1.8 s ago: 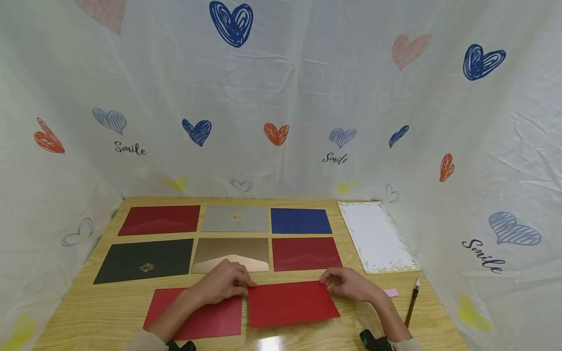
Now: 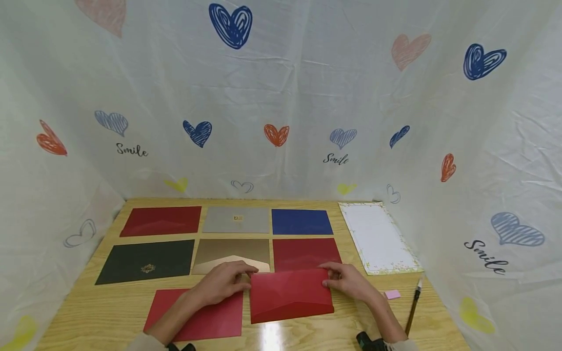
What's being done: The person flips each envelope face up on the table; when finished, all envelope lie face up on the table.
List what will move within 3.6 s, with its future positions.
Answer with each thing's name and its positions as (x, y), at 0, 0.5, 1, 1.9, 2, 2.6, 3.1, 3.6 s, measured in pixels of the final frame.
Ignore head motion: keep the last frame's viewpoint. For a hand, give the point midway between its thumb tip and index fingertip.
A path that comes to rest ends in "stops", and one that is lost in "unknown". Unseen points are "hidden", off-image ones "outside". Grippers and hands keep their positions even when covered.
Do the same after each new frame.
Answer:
red envelope: (291, 294) (293, 306) stops
left hand: (251, 282) (252, 293) (252, 296) (225, 274) (216, 272) (197, 283) (191, 298) (191, 300)
right hand: (317, 277) (319, 289) (317, 291) (305, 279) (299, 278) (259, 294) (228, 331) (226, 331)

